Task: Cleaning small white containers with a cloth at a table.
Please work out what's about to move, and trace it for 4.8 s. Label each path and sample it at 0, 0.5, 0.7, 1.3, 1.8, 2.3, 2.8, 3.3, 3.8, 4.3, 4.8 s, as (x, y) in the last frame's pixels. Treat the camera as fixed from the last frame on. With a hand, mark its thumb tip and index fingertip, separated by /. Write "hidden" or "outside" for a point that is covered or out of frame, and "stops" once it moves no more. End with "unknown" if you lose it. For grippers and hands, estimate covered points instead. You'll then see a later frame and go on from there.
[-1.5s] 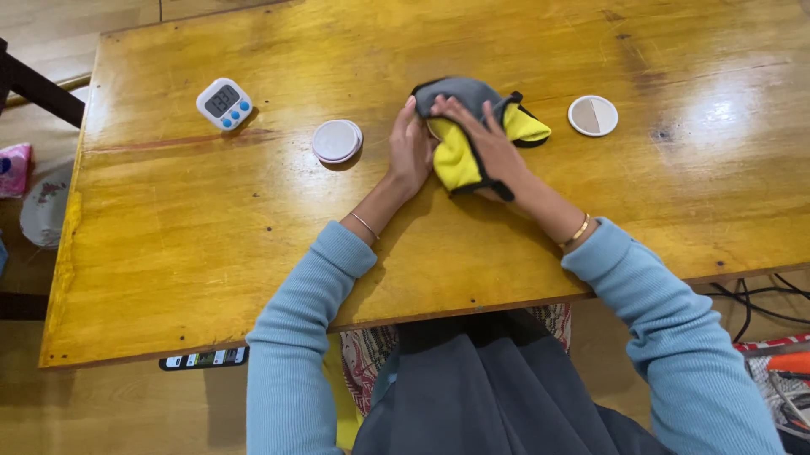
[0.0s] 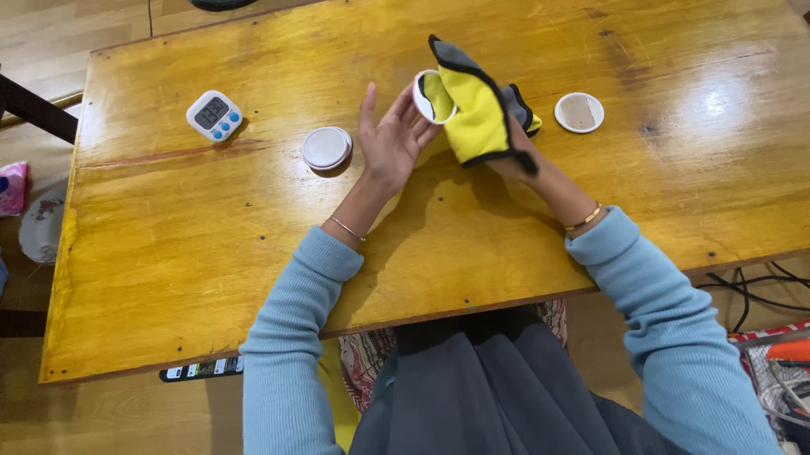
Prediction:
yellow and grey cloth: (478, 111) (484, 111) (495, 95) (461, 142) (477, 123) (452, 138) (454, 138) (454, 136) (461, 146) (457, 138) (487, 139)
round white mirror with pink patterned back: (435, 97) (439, 117) (440, 117) (445, 112) (450, 107) hidden hidden hidden (445, 108) (442, 112) (440, 117)
left hand: (368, 88)/(422, 80) (396, 98)/(441, 95) (395, 98)/(435, 95) (395, 101)/(432, 109) (438, 121)/(437, 121) (409, 111)/(422, 103) (410, 112)/(418, 100) (410, 113)/(419, 102) (422, 114)/(434, 100) (421, 118)/(423, 103) (425, 122)/(425, 97)
right hand: (460, 137)/(458, 90) (476, 116)/(477, 96) (498, 104)/(503, 86) (460, 124)/(450, 103) (484, 104)/(476, 94) (442, 168)/(423, 110) (451, 165)/(423, 109) (445, 157)/(428, 102) (466, 112)/(474, 107) (460, 140)/(436, 111) (496, 110)/(479, 90)

